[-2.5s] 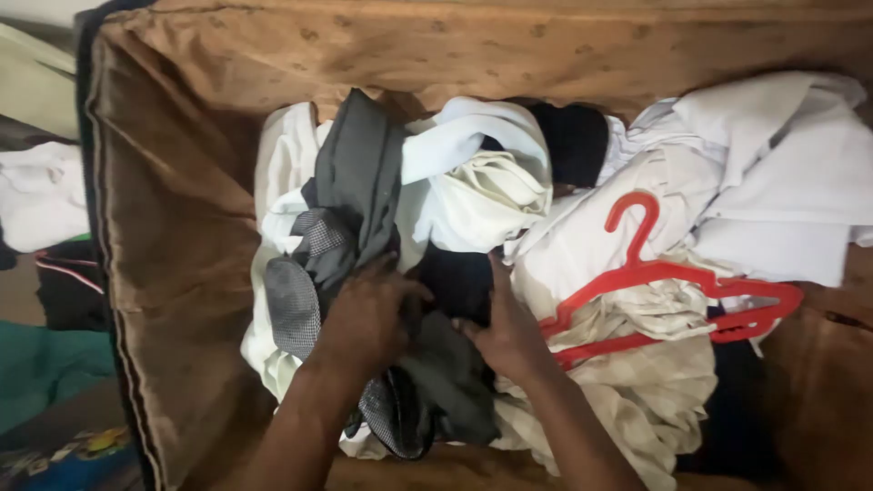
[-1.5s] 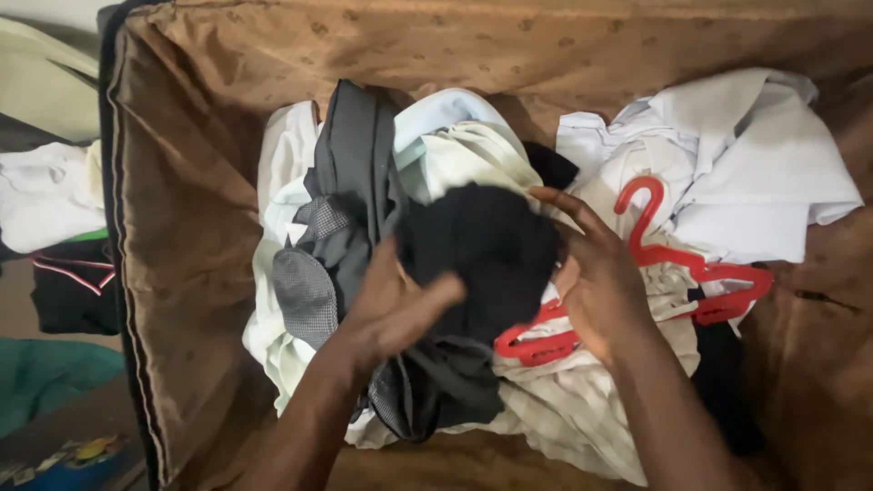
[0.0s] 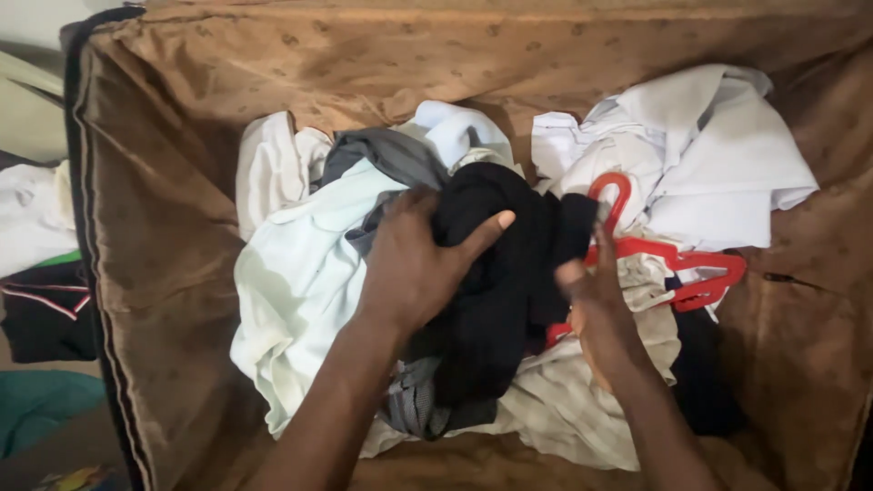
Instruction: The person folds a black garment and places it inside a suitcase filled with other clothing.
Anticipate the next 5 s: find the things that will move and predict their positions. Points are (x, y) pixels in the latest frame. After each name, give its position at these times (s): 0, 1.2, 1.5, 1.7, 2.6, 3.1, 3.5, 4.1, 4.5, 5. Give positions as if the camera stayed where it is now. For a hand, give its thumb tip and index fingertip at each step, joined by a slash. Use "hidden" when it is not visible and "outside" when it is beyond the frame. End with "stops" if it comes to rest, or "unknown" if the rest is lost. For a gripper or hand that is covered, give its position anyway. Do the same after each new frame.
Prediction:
black long-sleeved top: (491, 273) (491, 284) (462, 296) (464, 291) (426, 303) (515, 269) (465, 317) (460, 294) (460, 295) (494, 289)
left hand: (508, 223)/(445, 207) (497, 318)/(494, 253) (464, 274)/(463, 249) (508, 333)/(477, 286) (317, 292)/(312, 294) (263, 246)/(267, 252) (360, 262)/(303, 226) (431, 343)/(425, 275) (415, 308)/(389, 289) (431, 250)/(403, 213)
right hand: (548, 273)/(586, 222) (591, 295)/(600, 190) (525, 333)/(541, 235) (517, 317)/(511, 286) (436, 338)/(455, 259) (632, 273)/(673, 245) (498, 303)/(501, 295) (513, 293)/(513, 263) (493, 287)/(506, 251) (575, 178)/(553, 154)

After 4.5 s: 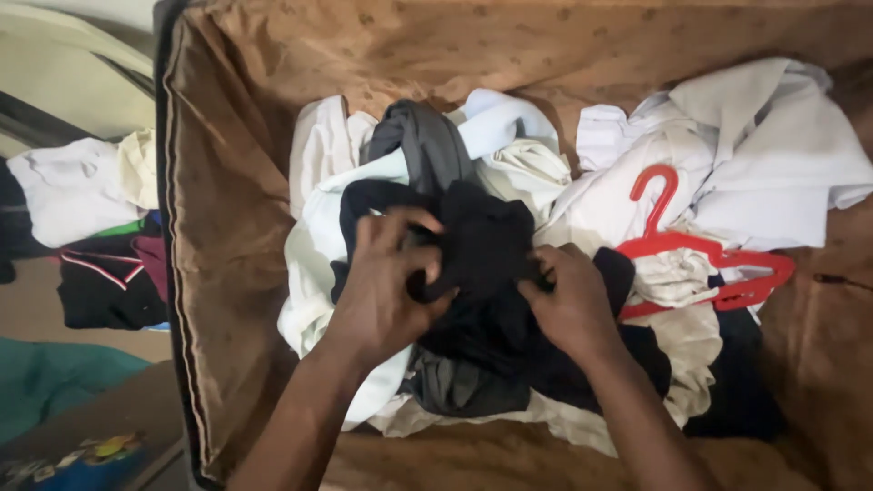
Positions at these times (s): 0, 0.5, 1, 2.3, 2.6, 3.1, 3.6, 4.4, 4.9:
black long-sleeved top: (491, 286) (533, 276) (529, 290) (517, 266) (524, 277) (515, 248) (505, 249) (523, 251) (519, 246)
left hand: (451, 294)/(426, 274) (476, 235)/(446, 201) (446, 289)/(463, 236) (483, 229)/(488, 168) (500, 224)/(477, 207) (433, 178)/(416, 172) (367, 195)/(374, 184) (402, 254)/(424, 166) (467, 335)/(496, 306)
right hand: (521, 283)/(535, 249) (620, 172)/(598, 150) (597, 195)/(634, 146) (550, 201)/(600, 138) (563, 196)/(573, 193) (609, 167)/(633, 116) (651, 228)/(644, 218) (695, 229)/(702, 215) (616, 303)/(615, 285)

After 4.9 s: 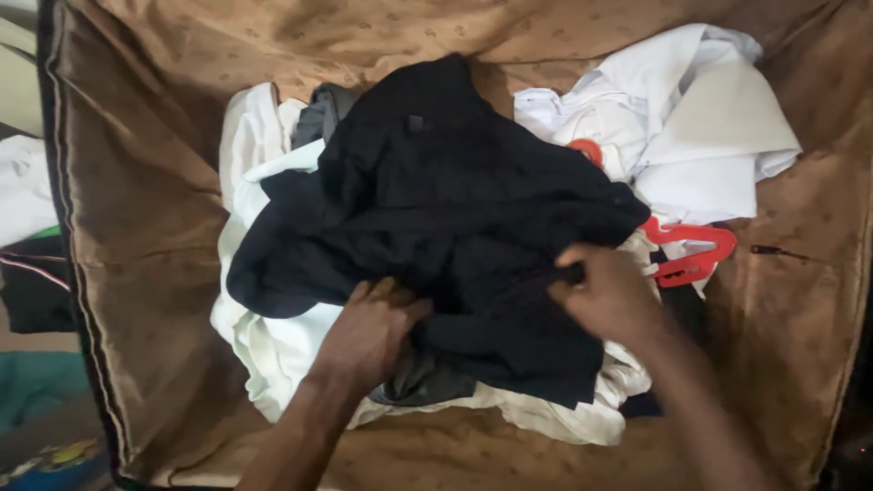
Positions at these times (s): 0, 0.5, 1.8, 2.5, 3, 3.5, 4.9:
black long-sleeved top: (457, 232) (454, 232) (456, 231) (456, 235) (446, 278) (451, 362) (480, 413)
left hand: (405, 325)/(435, 294) (432, 375)/(443, 315) (412, 381)/(397, 357) (393, 365)/(422, 350) (350, 397)/(361, 395) (380, 481)/(356, 457) outside
right hand: (557, 286)/(558, 267) (590, 286)/(594, 246) (698, 330)/(675, 305) (485, 372)/(487, 295) (534, 418)/(535, 357) outside/(615, 456) outside

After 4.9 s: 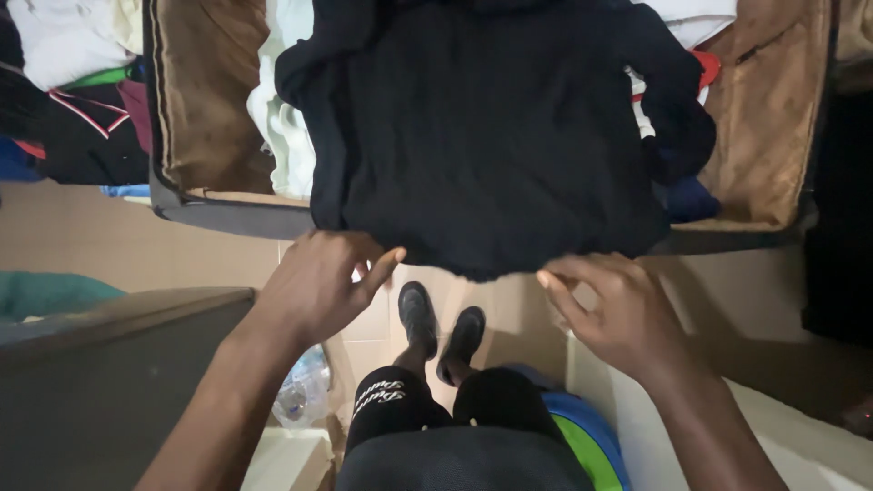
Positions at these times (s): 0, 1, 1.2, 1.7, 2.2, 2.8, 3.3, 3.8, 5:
black long-sleeved top: (484, 130) (459, 73) (453, 72) (461, 76) (439, 63) (446, 60) (456, 35) (452, 69) (459, 84)
left hand: (399, 259)/(376, 287) (333, 98)/(335, 97) (327, 91)/(309, 24) (320, 22)/(309, 32) outside outside outside (414, 20)/outside (466, 31)/outside
right hand: (541, 284)/(545, 276) (495, 109)/(494, 109) (497, 78)/(498, 75) (515, 28)/(509, 24) outside outside outside (576, 48)/outside (594, 45)/(620, 58)

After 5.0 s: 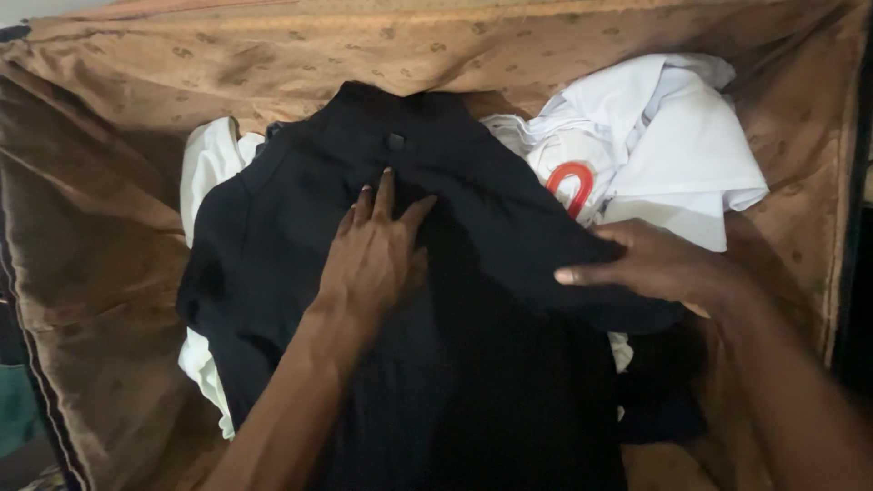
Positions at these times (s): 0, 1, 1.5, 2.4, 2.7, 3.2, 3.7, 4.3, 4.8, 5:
black long-sleeved top: (416, 300) (422, 291) (426, 283) (406, 295) (395, 297) (391, 304) (377, 298) (377, 298) (369, 304) (368, 296)
left hand: (419, 252)/(433, 191) (469, 181)/(510, 131) (509, 105)/(517, 62) (486, 237)/(481, 200) (481, 230)/(485, 184) (512, 240)/(504, 256) (453, 266)/(394, 232) (356, 289)/(367, 220) (362, 274)/(361, 267) (340, 259)/(358, 236)
right hand: (561, 259)/(597, 234) (584, 256)/(598, 212) (625, 180)/(651, 186) (539, 238)/(534, 182) (567, 299)/(581, 275) (482, 313)/(486, 284) (456, 334)/(472, 325) (446, 378)/(441, 330) (470, 247)/(485, 235) (502, 204)/(509, 174)

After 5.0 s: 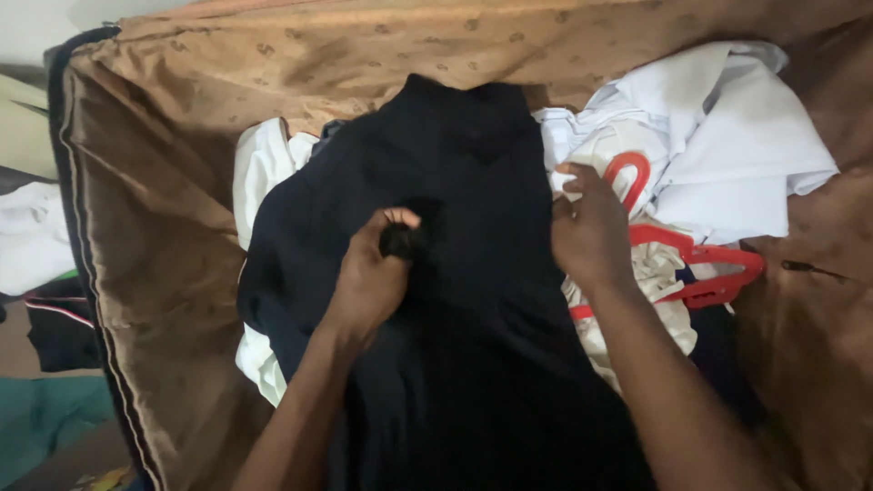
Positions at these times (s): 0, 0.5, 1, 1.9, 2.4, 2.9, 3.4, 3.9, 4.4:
black long-sleeved top: (430, 286) (433, 283) (437, 276) (429, 299) (432, 303) (422, 315) (421, 314) (440, 315) (444, 351)
left hand: (404, 250)/(421, 227) (440, 232)/(432, 215) (419, 252)/(414, 186) (407, 263)/(358, 226) (370, 291)/(370, 225) (328, 309)/(337, 235) (372, 307)/(374, 265) (533, 393)/(538, 352) (608, 431)/(602, 383)
right hand: (559, 193)/(564, 164) (540, 179)/(557, 148) (556, 169)/(576, 117) (479, 335)/(463, 277) (442, 331)/(450, 299) (323, 397)/(337, 367) (455, 357)/(457, 343) (574, 418)/(581, 388) (648, 452)/(666, 404)

